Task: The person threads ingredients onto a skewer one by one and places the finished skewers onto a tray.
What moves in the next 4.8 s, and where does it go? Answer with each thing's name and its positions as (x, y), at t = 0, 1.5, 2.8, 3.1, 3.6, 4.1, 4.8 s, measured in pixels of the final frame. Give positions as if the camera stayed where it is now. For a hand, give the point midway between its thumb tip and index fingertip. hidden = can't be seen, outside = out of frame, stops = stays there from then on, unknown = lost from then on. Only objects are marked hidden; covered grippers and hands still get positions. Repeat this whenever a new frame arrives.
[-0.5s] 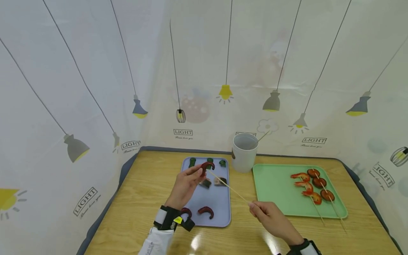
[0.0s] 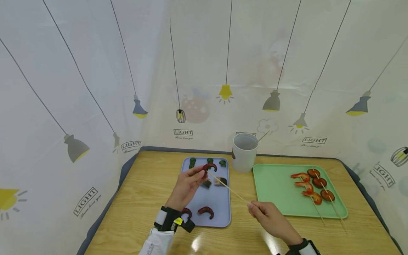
wooden skewer: (232, 191) (223, 182) (233, 175) (235, 175) (237, 176) (239, 176) (241, 173)
dark red octopus tentacle: (210, 166) (233, 184) (244, 181) (246, 181) (248, 183) (250, 182) (253, 180)
dark red octopus tentacle: (206, 210) (206, 210) (206, 210) (207, 211) (208, 211) (205, 206) (209, 177)
left hand: (205, 167) (228, 184) (209, 195) (207, 204) (205, 206) (203, 201) (209, 175)
right hand: (249, 207) (238, 197) (248, 194) (250, 195) (252, 196) (253, 195) (256, 194)

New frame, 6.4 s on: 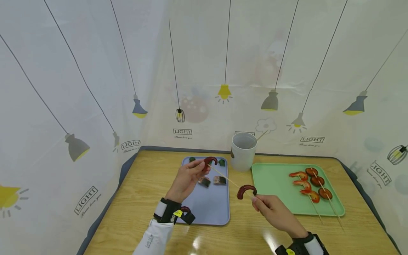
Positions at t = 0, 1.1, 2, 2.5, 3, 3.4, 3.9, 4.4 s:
wooden skewer: (234, 183) (233, 183) (230, 183) (230, 183) (228, 182) (224, 176) (224, 176) (227, 175)
dark red octopus tentacle: (246, 188) (244, 187) (241, 185) (242, 185) (237, 184) (237, 181) stops
dark red octopus tentacle: (210, 159) (212, 163) (219, 168) (219, 169) (227, 175) (227, 172) stops
left hand: (206, 160) (209, 164) (215, 170) (216, 171) (221, 175) (223, 173) stops
right hand: (252, 201) (250, 200) (246, 198) (247, 198) (243, 197) (242, 193) stops

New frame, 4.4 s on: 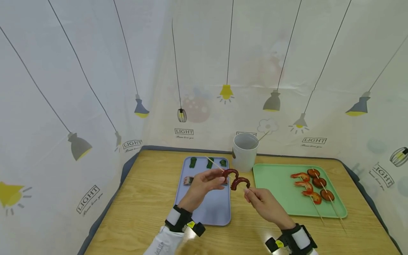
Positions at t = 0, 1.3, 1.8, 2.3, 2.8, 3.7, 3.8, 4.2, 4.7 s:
wooden skewer: (229, 176) (238, 176) (239, 176) (240, 177) (241, 175) (240, 177) (238, 178) (233, 182) (231, 183)
dark red octopus tentacle: (240, 180) (249, 181) (250, 182) (250, 182) (251, 181) (251, 182) (249, 182) (246, 187) (244, 187)
dark red octopus tentacle: (231, 171) (238, 172) (239, 172) (240, 173) (241, 171) (240, 173) (238, 173) (234, 179) (233, 179)
dark red octopus tentacle: (188, 211) (188, 211) (186, 209) (187, 210) (186, 200) (202, 165) (203, 163) (206, 159) (207, 158)
left hand: (223, 172) (189, 199) (186, 205) (187, 206) (188, 198) (203, 166) (203, 163) (203, 160) (203, 160)
right hand: (245, 193) (252, 193) (253, 194) (254, 195) (254, 193) (255, 195) (254, 195) (252, 200) (250, 200)

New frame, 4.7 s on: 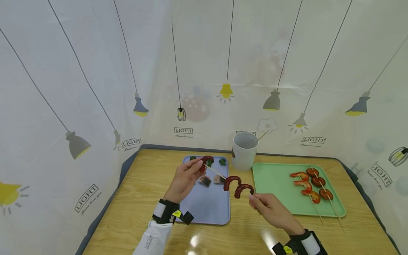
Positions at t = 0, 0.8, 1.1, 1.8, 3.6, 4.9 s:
wooden skewer: (230, 182) (231, 182) (230, 182) (232, 181) (290, 186) (287, 191)
dark red octopus tentacle: (244, 186) (244, 187) (243, 185) (244, 184) (294, 190) (289, 193)
dark red octopus tentacle: (232, 178) (232, 178) (230, 178) (233, 177) (289, 181) (283, 184)
dark red octopus tentacle: (207, 158) (213, 163) (218, 166) (221, 165) (283, 171) (277, 174)
left hand: (203, 159) (210, 165) (214, 169) (214, 166) unknown
right hand: (250, 200) (250, 199) (248, 198) (249, 197) (290, 197) (290, 200)

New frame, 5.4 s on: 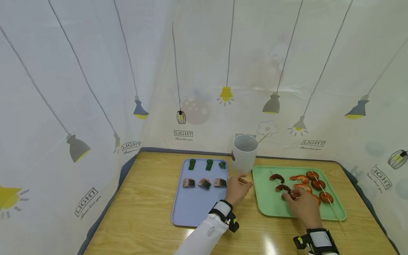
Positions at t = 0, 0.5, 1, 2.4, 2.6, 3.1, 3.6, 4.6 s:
wooden skewer: (261, 140) (261, 140) (261, 140) (259, 140) (253, 140) (241, 136) (228, 123) (224, 166)
left hand: (248, 176) (234, 148) (242, 140) (253, 143) (250, 139) (241, 126) (223, 114) (217, 154)
right hand: (283, 189) (267, 164) (255, 152) (249, 150) (249, 151) (249, 151) (251, 151) (246, 167)

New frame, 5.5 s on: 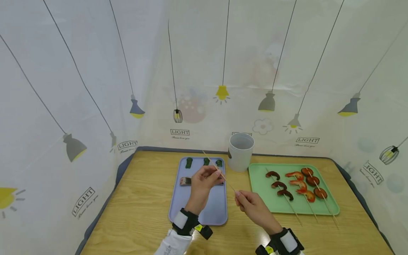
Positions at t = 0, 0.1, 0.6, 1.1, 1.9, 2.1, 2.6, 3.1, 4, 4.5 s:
wooden skewer: (222, 176) (223, 176) (232, 172) (235, 171) (237, 172) (236, 172) (240, 171) (236, 176) (225, 186) (225, 187)
fish chunk with dark skin: (186, 181) (186, 181) (186, 181) (186, 181) (187, 182) (187, 182) (187, 176) (193, 166) (193, 158) (197, 162)
left hand: (218, 169) (219, 169) (203, 160) (189, 169) (189, 178) (189, 178) (189, 173) (193, 163) (194, 160) (197, 161)
right hand: (235, 194) (236, 194) (244, 192) (247, 192) (249, 193) (248, 193) (251, 190) (250, 194) (244, 204) (243, 204)

